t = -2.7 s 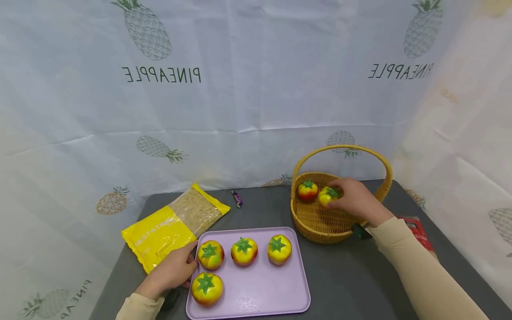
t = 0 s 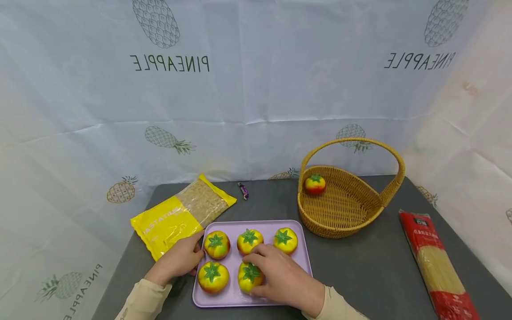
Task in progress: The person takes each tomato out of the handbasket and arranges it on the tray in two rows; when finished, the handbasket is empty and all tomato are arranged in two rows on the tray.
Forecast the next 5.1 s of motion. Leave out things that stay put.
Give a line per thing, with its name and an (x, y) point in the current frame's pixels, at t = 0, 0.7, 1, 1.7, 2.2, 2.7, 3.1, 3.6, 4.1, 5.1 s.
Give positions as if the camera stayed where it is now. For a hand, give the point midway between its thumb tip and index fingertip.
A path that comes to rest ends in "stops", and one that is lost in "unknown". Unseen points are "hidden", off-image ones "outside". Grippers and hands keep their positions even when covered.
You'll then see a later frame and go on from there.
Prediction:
yellow-red tomato with green top: (315, 185) (315, 185) (315, 185) (315, 185) (315, 185) (315, 185) (315, 185) (314, 185) (314, 185) (319, 198)
right hand: (245, 283) (247, 278) (249, 273) (300, 214) (323, 183) (324, 183) (320, 185) (317, 183) (315, 184) (321, 200)

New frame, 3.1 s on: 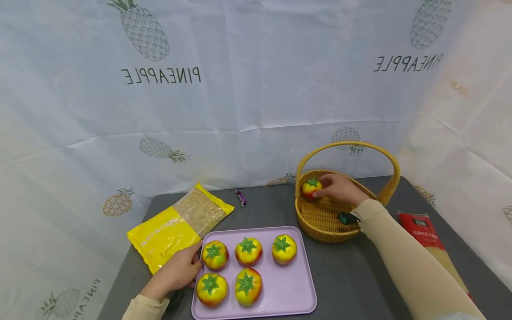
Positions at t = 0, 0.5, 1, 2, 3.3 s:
yellow-red tomato with green top: (312, 189) (311, 189) (311, 189) (315, 203) (288, 280)
right hand: (317, 189) (314, 188) (312, 188) (318, 204) (288, 283)

